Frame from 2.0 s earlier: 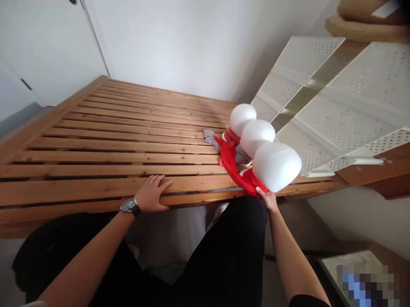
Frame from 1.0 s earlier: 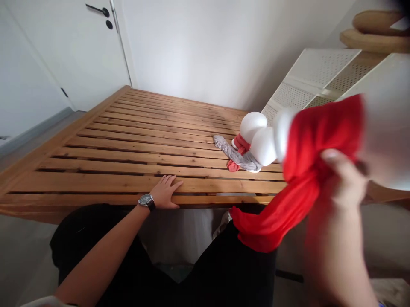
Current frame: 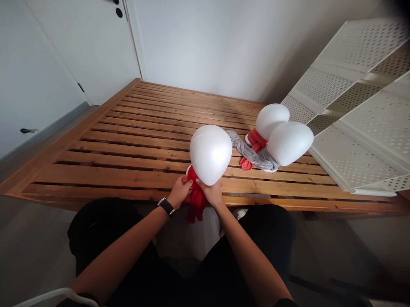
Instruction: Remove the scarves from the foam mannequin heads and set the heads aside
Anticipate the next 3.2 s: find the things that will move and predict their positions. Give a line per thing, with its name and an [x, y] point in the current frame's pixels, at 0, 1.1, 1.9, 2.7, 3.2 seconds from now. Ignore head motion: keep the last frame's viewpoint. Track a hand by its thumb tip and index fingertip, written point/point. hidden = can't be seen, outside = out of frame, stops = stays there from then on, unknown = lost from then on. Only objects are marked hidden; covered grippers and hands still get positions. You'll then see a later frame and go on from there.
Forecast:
bright red scarf: [195, 194] [198, 204] [195, 193] [191, 190] [194, 200]
left hand: [195, 179]/[190, 178] [207, 188]/[203, 192] [196, 183]/[193, 187] [199, 183]/[199, 186] unknown

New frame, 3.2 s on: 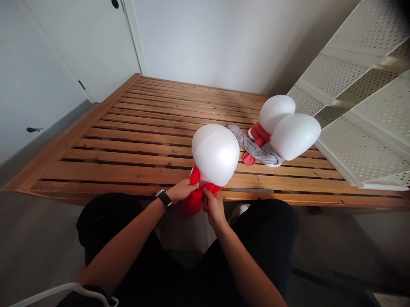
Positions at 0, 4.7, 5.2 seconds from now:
bright red scarf: [195, 194] [216, 142] [216, 142]

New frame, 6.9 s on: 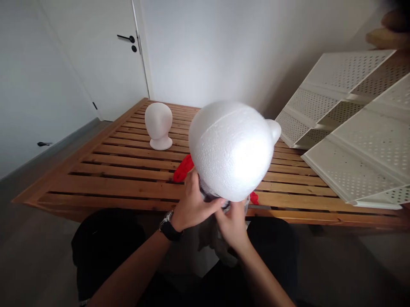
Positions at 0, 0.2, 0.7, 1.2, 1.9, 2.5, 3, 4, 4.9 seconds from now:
white foam mannequin head: [231, 153] [214, 169] [204, 171] [205, 171] [208, 173] stops
gray scarf: [221, 230] [234, 204] [229, 205] [195, 216] [196, 212] [194, 211] [192, 208] [200, 203] [209, 209]
left hand: [222, 198]/[206, 167] [207, 200]/[195, 175] [202, 195]/[191, 177] [196, 194]/[188, 182] [193, 198]/[186, 197] [196, 198]/[192, 208] [190, 193]/[191, 193] [196, 198]/[195, 204] [196, 203]/[195, 207]

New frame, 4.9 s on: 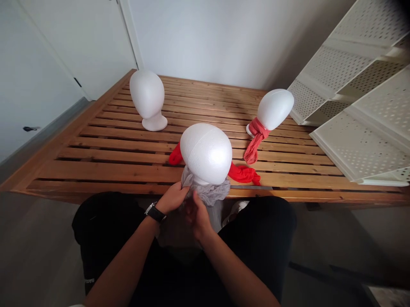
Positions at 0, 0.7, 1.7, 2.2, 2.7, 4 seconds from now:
white foam mannequin head: [206, 155] [206, 155] [206, 155] [197, 162] [114, 122] [131, 122]
gray scarf: [206, 193] [205, 189] [219, 136] [220, 157] stops
left hand: [193, 186]/[192, 190] [179, 175]/[182, 175] [173, 143]/[171, 144] [199, 190]/[192, 174] [140, 147]/[120, 136] [148, 146]/[138, 138]

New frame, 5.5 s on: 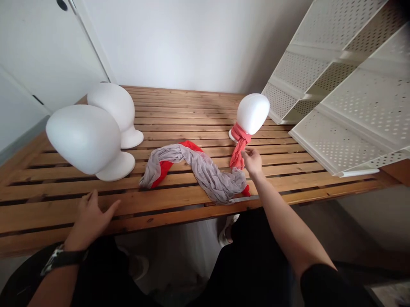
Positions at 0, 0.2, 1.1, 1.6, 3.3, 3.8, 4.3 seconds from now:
white foam mannequin head: [252, 114] [253, 115] [254, 136] [172, 186] [185, 193] stops
coral pink scarf: [240, 143] [240, 142] [230, 192] [175, 218] [166, 222] [171, 223] [157, 218]
left hand: [118, 198]/[97, 188] [126, 203]/[111, 185] [191, 267]/[206, 249] [180, 221]/[183, 216] [166, 217]/[166, 217] [177, 217]/[180, 214] unknown
right hand: [240, 150]/[244, 149] [240, 140]/[251, 138] [244, 189]/[246, 189] [180, 223]/[184, 214] [195, 215]/[195, 218] [193, 217]/[191, 222] [196, 213]/[196, 218]

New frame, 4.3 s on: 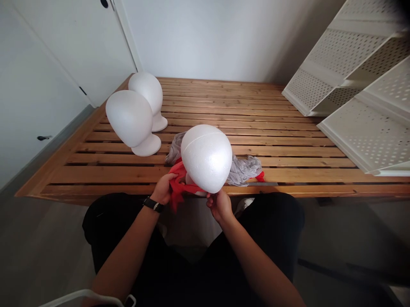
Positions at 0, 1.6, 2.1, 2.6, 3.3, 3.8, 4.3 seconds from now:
white foam mannequin head: [206, 159] [206, 159] [203, 163] [147, 165] [101, 158] stops
coral pink scarf: [181, 185] [206, 128] [214, 141] stops
right hand: [212, 187]/[212, 191] [239, 137]/[239, 145] [213, 184]/[208, 170] [201, 197]/[194, 183] [201, 198]/[196, 184] [201, 194]/[197, 180] [207, 196]/[203, 169]

